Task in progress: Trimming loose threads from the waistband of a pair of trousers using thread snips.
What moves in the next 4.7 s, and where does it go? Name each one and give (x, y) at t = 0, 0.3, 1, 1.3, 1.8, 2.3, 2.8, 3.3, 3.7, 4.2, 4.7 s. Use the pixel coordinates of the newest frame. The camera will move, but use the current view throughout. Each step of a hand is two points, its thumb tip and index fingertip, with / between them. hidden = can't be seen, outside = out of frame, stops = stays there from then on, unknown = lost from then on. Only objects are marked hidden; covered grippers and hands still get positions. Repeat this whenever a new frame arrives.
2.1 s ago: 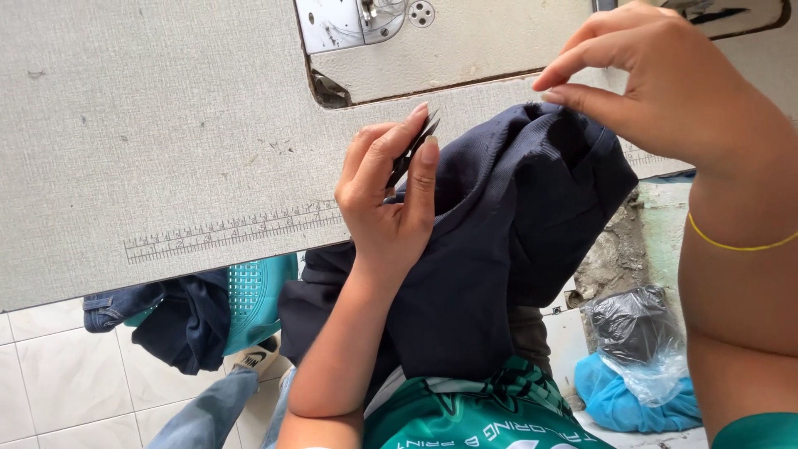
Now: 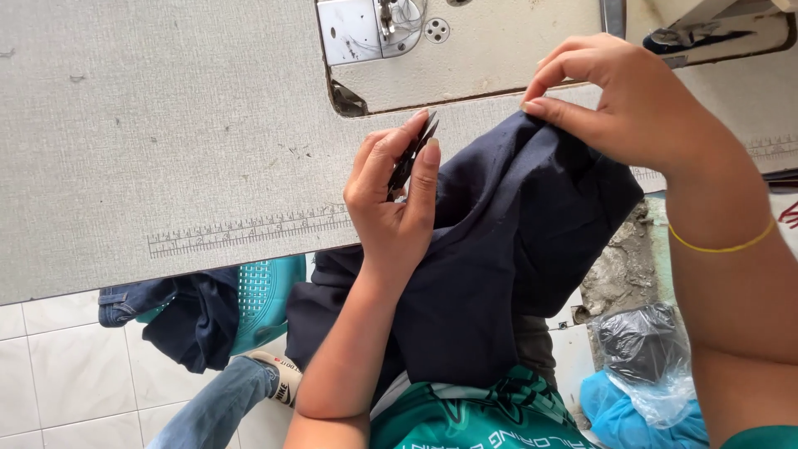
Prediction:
navy trousers: (480, 249) (474, 250) (469, 248) (478, 250) (466, 253) (468, 210) (467, 260) (470, 264) (464, 260) (454, 259) (431, 268)
black thread snips: (410, 155) (409, 153) (373, 200) (457, 117) stops
left hand: (431, 148)/(423, 119) (427, 146)/(420, 118) (386, 186)/(390, 180) (477, 140)/(445, 73) (399, 165)/(405, 155) (489, 238)/(482, 239) (449, 218)/(439, 222) (450, 213)/(426, 197) (450, 213)/(426, 197) (436, 217)/(415, 196) (416, 172)/(407, 187)
right hand: (530, 100)/(531, 97) (595, 48)/(600, 47) (511, 209)/(511, 215) (549, 222)/(560, 240) (530, 238)/(507, 260) (499, 255)/(494, 265) (487, 252)/(480, 238) (545, 182)/(540, 175) (501, 151)/(497, 152) (533, 142)/(533, 146) (448, 233)/(460, 261)

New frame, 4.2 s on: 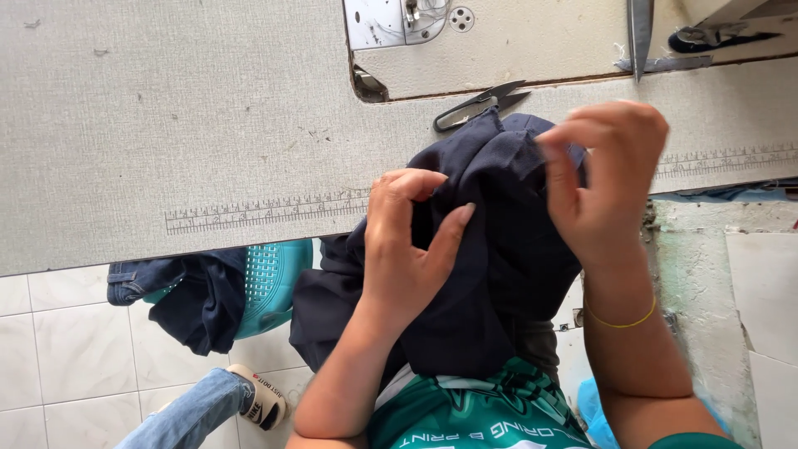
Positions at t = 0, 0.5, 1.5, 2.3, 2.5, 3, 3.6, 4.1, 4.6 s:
navy trousers: (474, 249) (449, 258) (445, 259) (472, 257) (501, 221) (485, 227) (510, 254) (464, 283) (456, 314)
left hand: (457, 207)/(438, 185) (441, 160)/(431, 175) (458, 95)/(443, 118) (421, 138)/(389, 178) (486, 43)/(442, 57) (408, 217)/(398, 223) (453, 180)/(430, 206) (368, 250)/(322, 292) (413, 223)/(434, 202)
right hand: (560, 135)/(559, 139) (468, 224)/(477, 253) (473, 225)/(493, 259) (585, 184)/(585, 173) (710, 85)/(718, 78) (556, 219)/(586, 216) (607, 288)/(581, 305) (542, 319)/(563, 307) (585, 297)/(601, 299)

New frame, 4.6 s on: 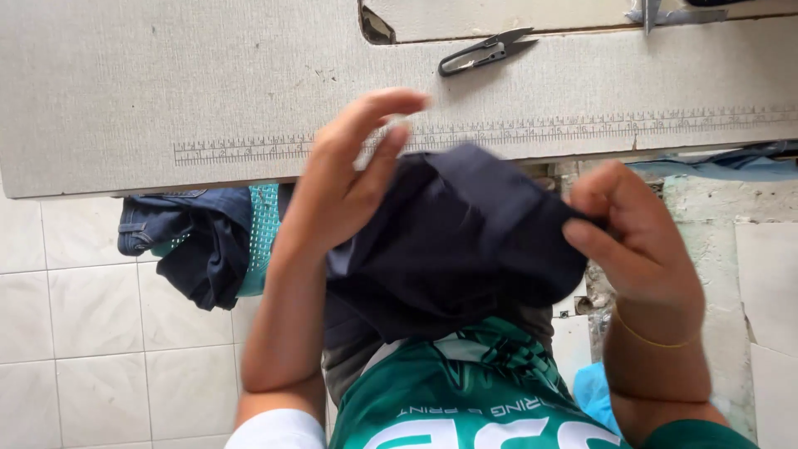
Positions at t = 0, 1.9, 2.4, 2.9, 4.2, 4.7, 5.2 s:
navy trousers: (449, 243) (396, 154) (297, 230) (284, 305) (357, 230) (298, 287) (339, 245)
left hand: (410, 138)/(431, 123) (156, 53)/(84, 73) (250, 155)/(187, 46) (228, 307)/(152, 163) (323, 207)/(314, 115) (264, 283)/(302, 160) (269, 244)/(273, 206)
right hand: (574, 224)/(590, 226) (573, 39)/outside (305, 401)/(260, 340) (318, 227)/(315, 223) (424, 189)/(428, 171) (410, 180)/(344, 126) (415, 197)/(427, 176)

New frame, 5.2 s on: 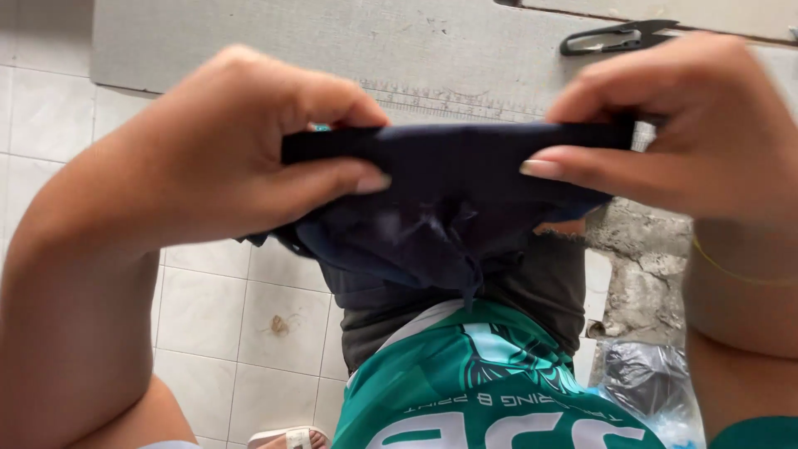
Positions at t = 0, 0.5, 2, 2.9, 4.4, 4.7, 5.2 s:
navy trousers: (443, 200) (556, 200) (523, 189) (516, 204) (500, 209) (524, 221) (505, 206)
left hand: (380, 179)/(393, 139) (526, 260)/(518, 269) (509, 227)/(506, 241) (507, 177)/(499, 192) (552, 208)/(551, 180) (540, 184)/(531, 189) (524, 226)/(521, 157)
right hand: (535, 168)/(551, 149) (637, 230)/(657, 223) (589, 233)/(581, 256) (593, 254)/(581, 277) (577, 259)/(566, 280) (581, 283)/(557, 277) (571, 268)/(565, 266)

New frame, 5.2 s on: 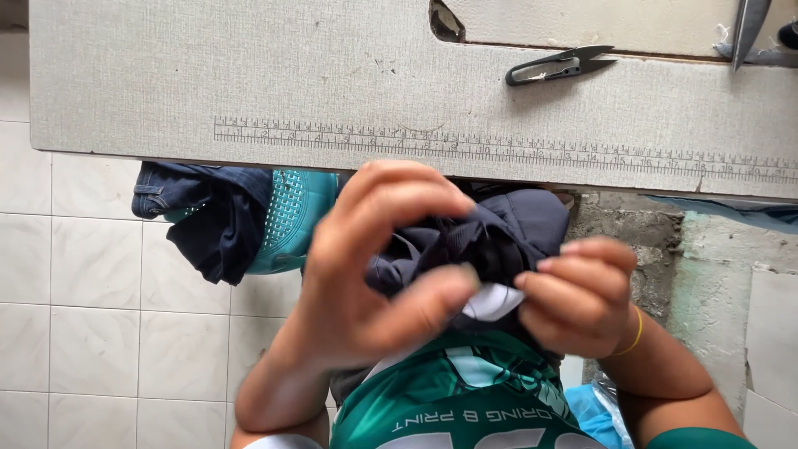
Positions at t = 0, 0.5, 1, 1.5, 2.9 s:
navy trousers: (461, 249) (463, 263) (439, 248) (418, 251) (485, 251)
left hand: (471, 285)/(462, 215) (425, 271)/(425, 278) (449, 267)/(444, 166) (409, 246)/(400, 137) (484, 238)/(477, 243)
right hand: (536, 298)/(530, 295) (529, 261)/(524, 238) (569, 203)/(561, 190) (496, 275)/(502, 239) (547, 245)/(544, 232)

